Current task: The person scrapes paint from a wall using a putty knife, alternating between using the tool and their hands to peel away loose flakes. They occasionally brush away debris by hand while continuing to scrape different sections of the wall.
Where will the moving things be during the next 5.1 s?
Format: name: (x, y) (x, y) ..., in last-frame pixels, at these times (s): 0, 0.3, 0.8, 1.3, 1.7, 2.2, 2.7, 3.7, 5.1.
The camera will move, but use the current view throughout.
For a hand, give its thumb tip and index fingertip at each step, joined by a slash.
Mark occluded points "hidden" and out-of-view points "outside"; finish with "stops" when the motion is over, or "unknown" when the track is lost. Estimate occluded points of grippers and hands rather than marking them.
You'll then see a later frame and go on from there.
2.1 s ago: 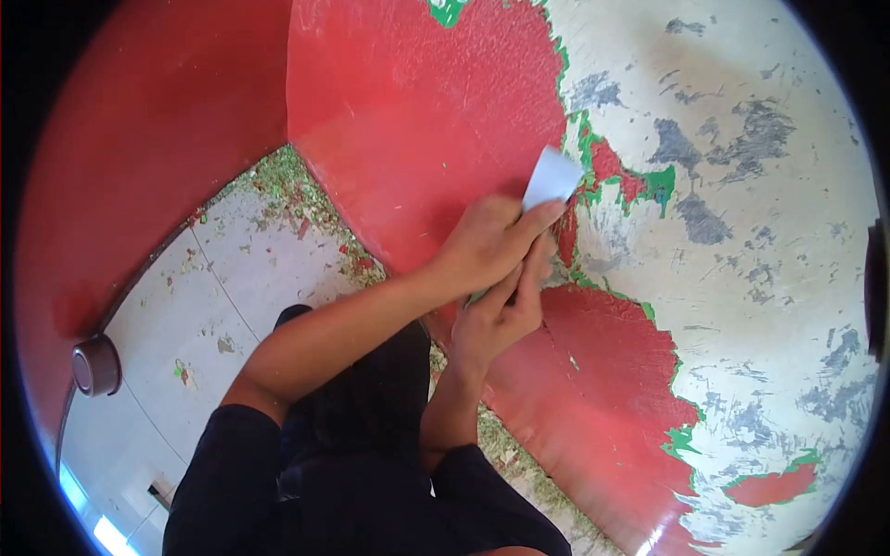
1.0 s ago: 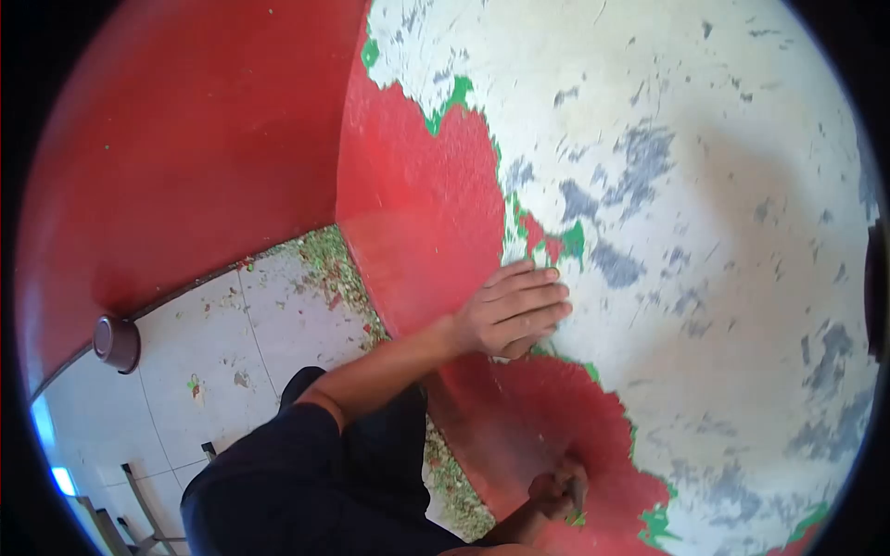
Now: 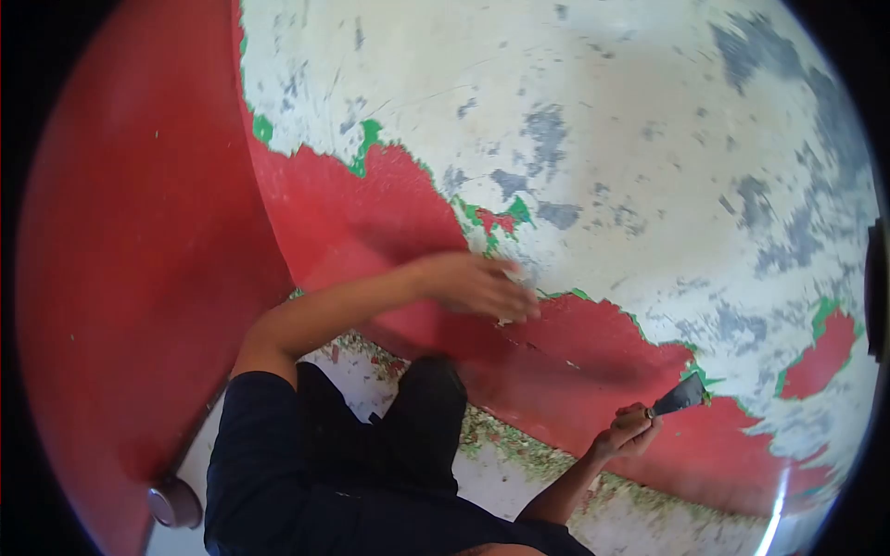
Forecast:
metal putty knife with wooden handle: (667, 403) (603, 423) (476, 315) (472, 284) (474, 267) (470, 281) (472, 269) (470, 266) (470, 278)
left hand: (490, 304)/(528, 294) (465, 165)/(452, 106) (472, 315)/(492, 334) (469, 282)/(488, 299) (470, 260)/(490, 275) (474, 274)/(485, 294) (475, 267)/(487, 287) (471, 270)/(485, 288) (472, 272)/(483, 298)
right hand: (649, 421)/(650, 405) (585, 442)/(591, 428) (459, 352)/(486, 323) (461, 323)/(484, 299) (457, 311)/(478, 285) (458, 322)/(480, 296) (452, 314)/(476, 288) (453, 308)/(478, 282) (448, 321)/(471, 297)

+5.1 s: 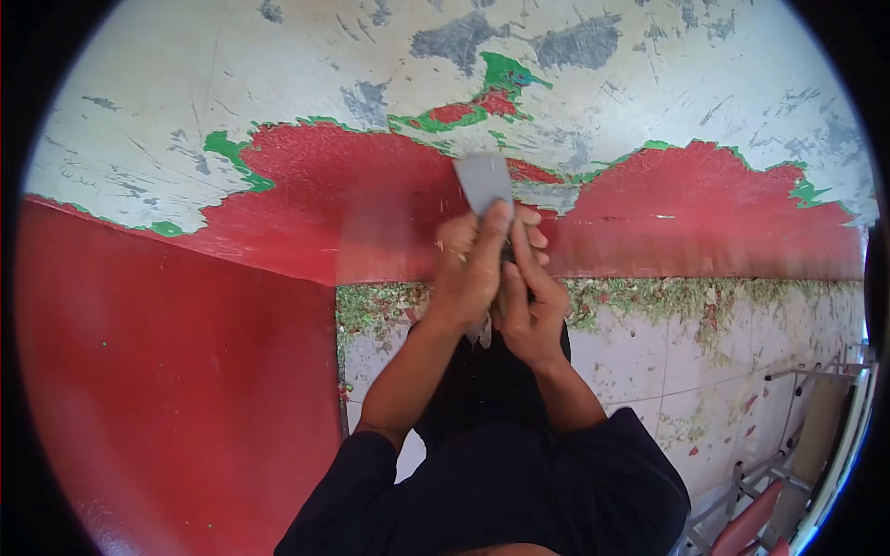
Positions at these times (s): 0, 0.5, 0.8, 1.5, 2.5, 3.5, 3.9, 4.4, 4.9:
metal putty knife with wooden handle: (492, 199) (501, 178) (498, 154) (521, 186) (476, 185) (483, 171) (493, 179) (462, 145) (513, 165)
left hand: (491, 195)/(526, 214) (504, 181)/(536, 200) (504, 164)/(541, 183) (530, 171)/(563, 190) (476, 186)/(521, 196) (480, 175)/(523, 196) (490, 184)/(535, 207) (457, 153)/(509, 178) (518, 176)/(557, 196)
right hand: (501, 269)/(509, 221) (510, 249)/(519, 201) (510, 242)/(518, 189) (534, 256)/(539, 207) (502, 253)/(500, 206) (505, 251)/(509, 202) (521, 253)/(514, 209) (491, 233)/(488, 179) (542, 244)/(545, 195)

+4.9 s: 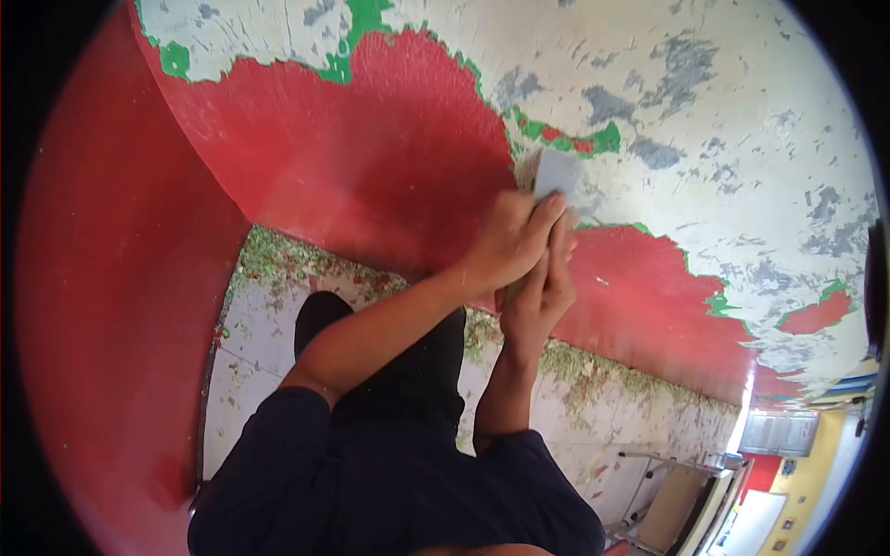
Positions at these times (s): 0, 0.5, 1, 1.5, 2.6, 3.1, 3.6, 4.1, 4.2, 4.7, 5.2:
metal putty knife with wooden handle: (551, 192) (574, 194) (686, 186) (632, 348) (519, 225) (518, 204) (512, 172) (533, 210) (532, 207) (527, 208) (523, 203)
left hand: (563, 201)/(569, 228) (588, 200)/(587, 229) (671, 205)/(651, 213) (518, 284)/(543, 267) (508, 181)/(535, 202) (507, 168)/(539, 188) (499, 134)/(535, 157) (532, 168)/(551, 194) (536, 170)/(554, 194) (527, 179)/(542, 203) (522, 169)/(536, 191)
right hand: (539, 257)/(554, 223) (565, 245)/(585, 213) (644, 254)/(667, 218) (618, 372)/(642, 350) (520, 258)/(525, 226) (526, 248)/(529, 210) (517, 225)/(523, 186) (535, 248)/(542, 214) (535, 248)/(542, 214) (521, 256)/(532, 225) (519, 248)/(537, 215)

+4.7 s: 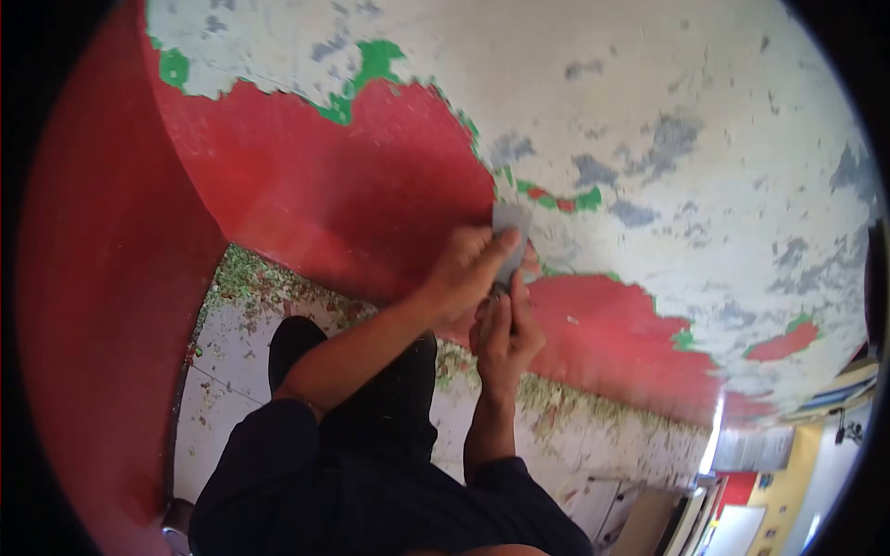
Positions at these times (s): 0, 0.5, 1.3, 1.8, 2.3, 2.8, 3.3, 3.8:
metal putty knife with wooden handle: (508, 257) (505, 254) (508, 222) (516, 244) (521, 262) (525, 252) (530, 265) (539, 263)
left hand: (510, 232)/(522, 253) (507, 223)/(517, 241) (505, 197)/(504, 210) (526, 225)/(525, 234) (524, 243)/(526, 261) (532, 229)/(533, 248) (536, 235)/(536, 252) (564, 229)/(557, 247)
right hand: (500, 301)/(511, 272) (499, 295)/(518, 265) (502, 279)/(530, 245) (500, 297)/(520, 265) (506, 312)/(526, 284) (516, 298)/(535, 272) stops

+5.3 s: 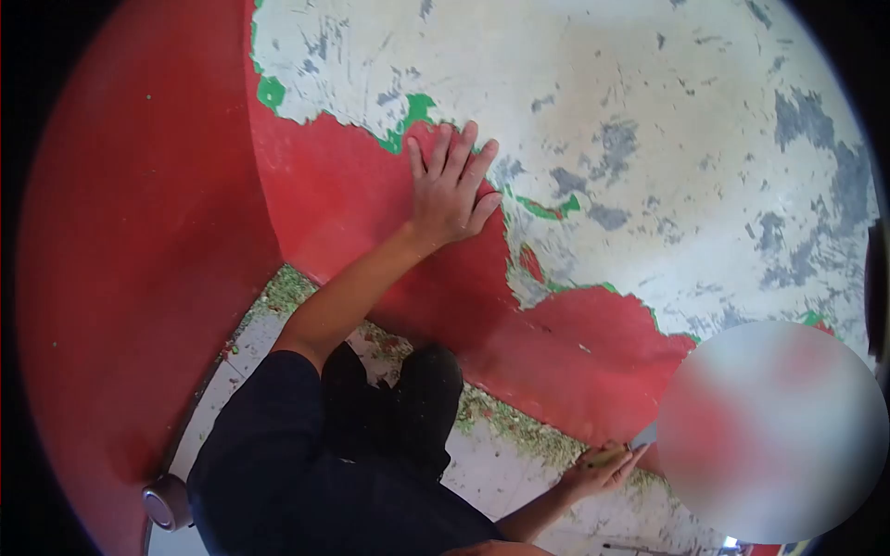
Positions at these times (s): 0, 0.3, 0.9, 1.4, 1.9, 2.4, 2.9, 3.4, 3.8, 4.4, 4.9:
metal putty knife with wooden handle: (629, 446) (606, 439) (568, 458) (538, 410) (552, 336) (535, 264) (521, 238) (528, 257) (515, 237) (500, 234) (507, 246)
left hand: (510, 210)/(512, 164) (479, 332)/(496, 332) (525, 252)/(528, 252) (497, 349)/(497, 336) (566, 340)/(555, 347) (544, 252)/(507, 281) (525, 179)/(474, 222) (518, 179)/(479, 215) (524, 173)/(479, 217) (492, 239)/(452, 250) (501, 245)/(464, 256)
right hand: (632, 456)/(648, 443) (590, 460)/(608, 442) (554, 476)/(571, 461) (517, 429)/(541, 414) (515, 380)/(553, 352) (546, 265)/(540, 266) (518, 230)/(510, 236) (520, 244)/(516, 257) (505, 223)/(504, 235) (488, 233)/(493, 211) (498, 249)/(502, 229)

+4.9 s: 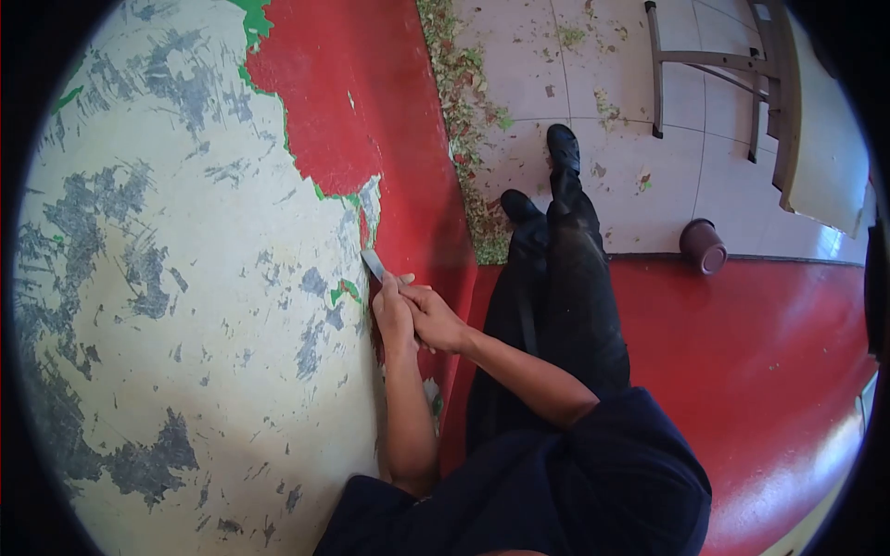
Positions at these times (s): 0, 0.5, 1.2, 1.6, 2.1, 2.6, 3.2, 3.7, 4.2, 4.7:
metal putty knife with wooden handle: (382, 275) (379, 268) (379, 276) (376, 241) (383, 267) (385, 255) (375, 227) (408, 247) (453, 81) (428, 156)
left hand: (383, 275)/(408, 276) (380, 276)/(406, 280) (383, 275)/(408, 275) (376, 254)/(403, 256) (388, 273)/(404, 267) (387, 265)/(413, 263) (378, 246)/(402, 247) (409, 244)/(433, 227) (409, 202)/(383, 200) (416, 222)/(411, 219)
right hand: (402, 295)/(386, 298) (398, 290)/(381, 292) (403, 286)/(385, 292) (392, 262)/(376, 248) (400, 283)/(387, 266) (404, 271)/(387, 253) (395, 250)/(379, 236) (435, 264)/(421, 216) (471, 97)/(454, 84) (449, 161)/(422, 156)

